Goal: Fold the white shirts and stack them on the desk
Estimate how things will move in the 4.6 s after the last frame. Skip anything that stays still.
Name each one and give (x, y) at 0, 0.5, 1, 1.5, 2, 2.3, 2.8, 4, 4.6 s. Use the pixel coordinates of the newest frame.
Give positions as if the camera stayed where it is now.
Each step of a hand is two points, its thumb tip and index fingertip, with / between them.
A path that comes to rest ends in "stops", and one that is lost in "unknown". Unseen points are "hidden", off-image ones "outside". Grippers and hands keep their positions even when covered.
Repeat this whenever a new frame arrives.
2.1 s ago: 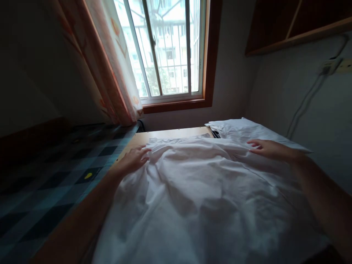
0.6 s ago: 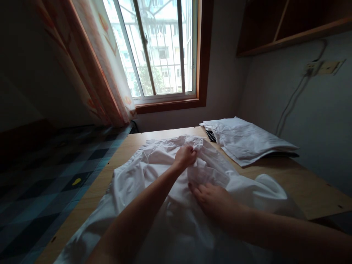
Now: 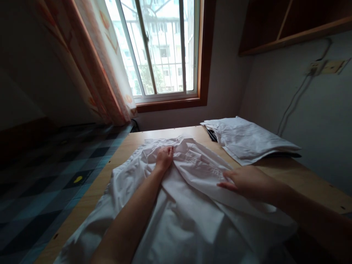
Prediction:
left hand: (172, 149)/(173, 154) (173, 149)/(174, 154) (173, 149)/(173, 155) (177, 151)/(176, 157) (186, 160)/(185, 154) (187, 167)/(186, 160) (188, 163)/(190, 159) (174, 148)/(173, 149) (170, 143)/(170, 144)
right hand: (221, 184)/(227, 182) (225, 198)/(228, 199) (211, 153)/(213, 156) (228, 131)/(230, 136) (220, 136)/(220, 136) (204, 161)/(205, 163) (195, 151)/(197, 155) (198, 145)/(203, 142) (204, 144)/(201, 141)

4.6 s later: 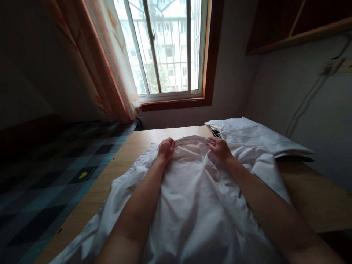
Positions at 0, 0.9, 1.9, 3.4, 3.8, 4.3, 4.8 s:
left hand: (173, 142)/(174, 143) (179, 142)/(173, 147) (191, 154)/(194, 148) (184, 149)/(184, 152) (182, 149)/(183, 152) (183, 150)/(187, 145) (192, 154)/(192, 148)
right hand: (208, 143)/(206, 140) (214, 137)/(217, 143) (212, 135)/(215, 136) (210, 144)/(209, 143) (213, 140)/(214, 142) (209, 142)/(206, 141) (198, 150)/(196, 146)

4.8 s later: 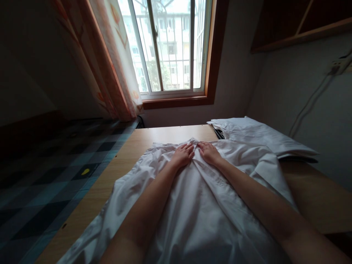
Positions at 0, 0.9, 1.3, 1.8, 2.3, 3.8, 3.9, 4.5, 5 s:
white button-up shirt: (194, 199) (197, 205) (198, 204) (197, 204) (197, 205) (194, 209) (194, 210) (194, 212) (191, 212)
left hand: (194, 152)/(194, 147) (196, 147)/(192, 148) (197, 146)/(195, 149) (194, 144)/(192, 145) (196, 144)/(193, 147) (188, 157)/(185, 160) stops
right hand: (200, 149)/(198, 144) (206, 154)/(202, 153) (214, 150)/(209, 148) (218, 147)/(220, 148) (218, 148)/(220, 150) (202, 164)/(208, 167) (201, 179)/(209, 179) (199, 193)/(200, 195) (191, 224)/(196, 220)

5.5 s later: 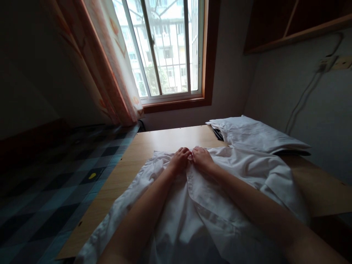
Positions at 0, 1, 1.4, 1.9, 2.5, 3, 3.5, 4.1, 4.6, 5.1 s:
white button-up shirt: (195, 204) (199, 203) (201, 204) (202, 205) (204, 205) (208, 205) (210, 204) (207, 203) stops
left hand: (188, 158)/(192, 156) (196, 168)/(196, 159) (174, 165)/(174, 160) (150, 167)/(142, 172) (148, 170)/(143, 173) (185, 156)/(181, 160) (197, 167)/(196, 166) (175, 163)/(166, 170) (171, 155)/(168, 158) unknown
right hand: (193, 155)/(192, 154) (198, 154)/(197, 147) (198, 154)/(197, 148) (198, 154)/(197, 148) (198, 154)/(197, 148) (198, 154)/(197, 148) (198, 153)/(197, 147) (195, 151)/(196, 154) (188, 157)/(189, 162) (191, 163)/(182, 155)

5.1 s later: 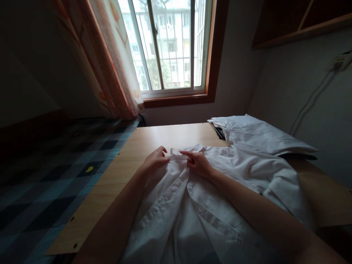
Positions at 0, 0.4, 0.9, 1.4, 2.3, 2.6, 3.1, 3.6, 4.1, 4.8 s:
right hand: (190, 162)/(180, 153) (190, 164)/(180, 160) (188, 164)/(179, 162) (203, 144)/(203, 139) (200, 147)/(202, 148) (205, 141)/(208, 144) (204, 146)/(206, 146) (203, 146)/(205, 146) (202, 146)/(204, 146) (202, 145)/(203, 144)

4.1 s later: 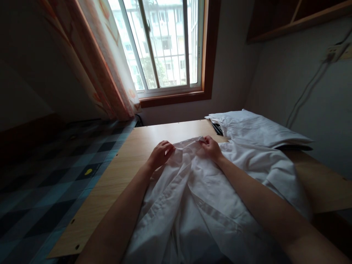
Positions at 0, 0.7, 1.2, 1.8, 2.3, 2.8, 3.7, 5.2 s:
left hand: (175, 148)/(174, 152) (173, 147)/(171, 149) (174, 148)/(173, 147) (178, 158)/(180, 155) (178, 161)/(176, 151) (174, 155)/(174, 148) (145, 157)/(141, 162) (170, 153)/(168, 147)
right hand: (200, 142)/(202, 142) (201, 142)/(201, 140) (198, 144)/(196, 138) (187, 158)/(182, 155) (187, 157)/(185, 149) (186, 156)/(185, 151) (187, 153)/(185, 148) unknown

